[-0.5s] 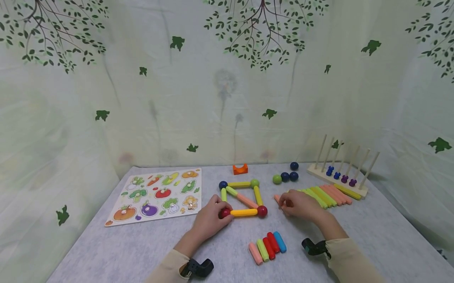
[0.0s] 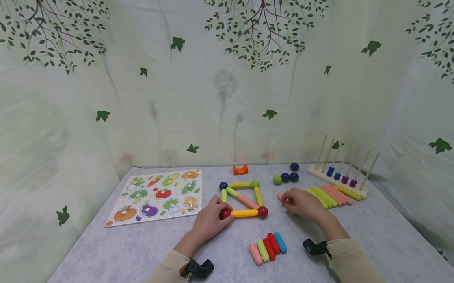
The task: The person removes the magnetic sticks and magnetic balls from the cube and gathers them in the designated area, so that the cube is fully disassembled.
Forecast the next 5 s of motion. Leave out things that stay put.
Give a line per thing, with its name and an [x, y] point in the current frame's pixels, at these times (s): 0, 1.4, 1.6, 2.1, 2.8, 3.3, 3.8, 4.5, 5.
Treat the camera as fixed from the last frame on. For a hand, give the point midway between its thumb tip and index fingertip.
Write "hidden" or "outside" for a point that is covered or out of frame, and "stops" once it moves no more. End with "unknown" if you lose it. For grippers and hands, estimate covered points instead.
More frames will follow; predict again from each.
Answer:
red magnetic ball: [262, 212] [263, 213] [263, 213] [264, 213] [270, 209] [294, 175] [306, 176] [301, 174] [300, 173]
right hand: [275, 206] [253, 214] [253, 214] [255, 214] [261, 209] [285, 175] [297, 178] [295, 173] [261, 191]

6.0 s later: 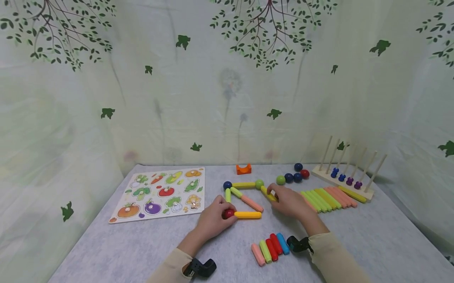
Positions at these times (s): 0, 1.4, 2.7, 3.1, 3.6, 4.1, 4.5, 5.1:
long yellow magnetic stick: [269, 194] [283, 205] hidden hidden hidden hidden hidden [284, 205]
long pink magnetic stick: [252, 204] [252, 204] [252, 203] [251, 203] [257, 200] [256, 200] [272, 193] [272, 189]
right hand: [262, 200] [276, 210] [253, 208] [252, 209] [257, 204] [254, 200] [266, 194] [266, 190]

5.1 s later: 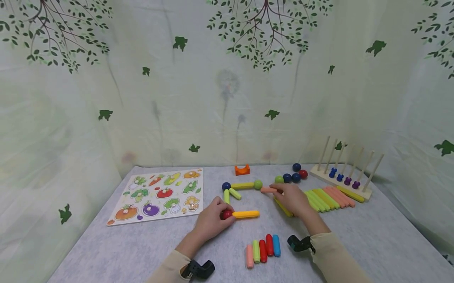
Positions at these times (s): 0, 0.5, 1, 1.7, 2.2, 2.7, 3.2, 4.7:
long pink magnetic stick: [270, 189] [281, 190] [319, 201] [342, 234] stops
right hand: [264, 190] [276, 186] [307, 187] [322, 218] [319, 216] [293, 201] [260, 208] [247, 209]

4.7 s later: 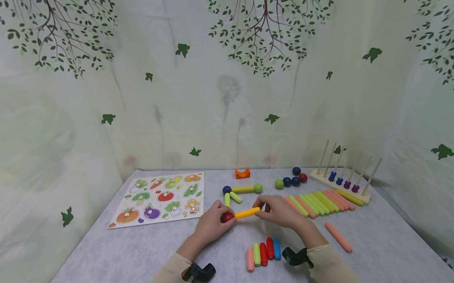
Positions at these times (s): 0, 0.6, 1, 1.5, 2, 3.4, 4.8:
long orange-yellow magnetic stick: [248, 212] [262, 208] [280, 208] [305, 213] [323, 229] [332, 236] [332, 236]
right hand: [247, 212] [259, 204] [275, 201] [295, 202] [307, 217] [310, 222] [237, 193]

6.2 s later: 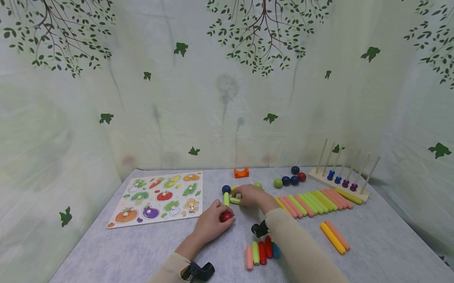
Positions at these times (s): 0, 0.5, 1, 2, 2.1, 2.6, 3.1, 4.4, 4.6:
short lime green magnetic stick: [236, 200] [245, 196] [266, 212] [281, 244] [280, 244] [273, 248] [269, 249] stops
red magnetic ball: [226, 216] [226, 216] [226, 217] [227, 216] [226, 216] [226, 216] [228, 216] [251, 222] [256, 217]
long lime green magnetic stick: [226, 200] [226, 200] [226, 200] [226, 200] [226, 200] [226, 200] [226, 200] [237, 216] [240, 215]
long yellow magnetic stick: [234, 189] [234, 189] [234, 189] [234, 189] [234, 189] [234, 189] [234, 189] [227, 192] [224, 193]
green magnetic ball: [258, 186] [258, 186] [258, 186] [258, 186] [258, 186] [258, 186] [258, 186] [231, 184] [227, 185]
bunch of short colorful magnetic sticks: [262, 253] [262, 253] [262, 253] [262, 253] [262, 252] [256, 255] [252, 258] stops
right hand: [230, 201] [237, 198] [254, 210] [266, 239] [264, 240] [257, 245] [254, 241] [241, 221] [245, 218]

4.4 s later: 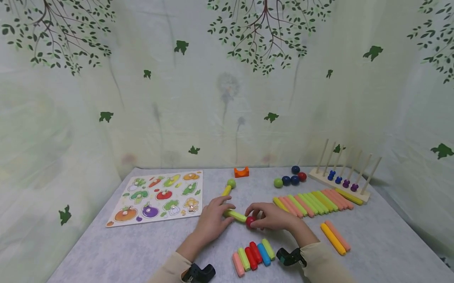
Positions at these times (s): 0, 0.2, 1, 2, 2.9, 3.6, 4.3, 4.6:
red magnetic ball: [251, 222] [256, 217] [263, 213] [268, 187] stops
green magnetic ball: [231, 183] [227, 185] [219, 191] stops
right hand: [241, 220] [245, 218] [252, 216] [257, 189] [261, 182] [253, 197] [245, 217] [244, 215]

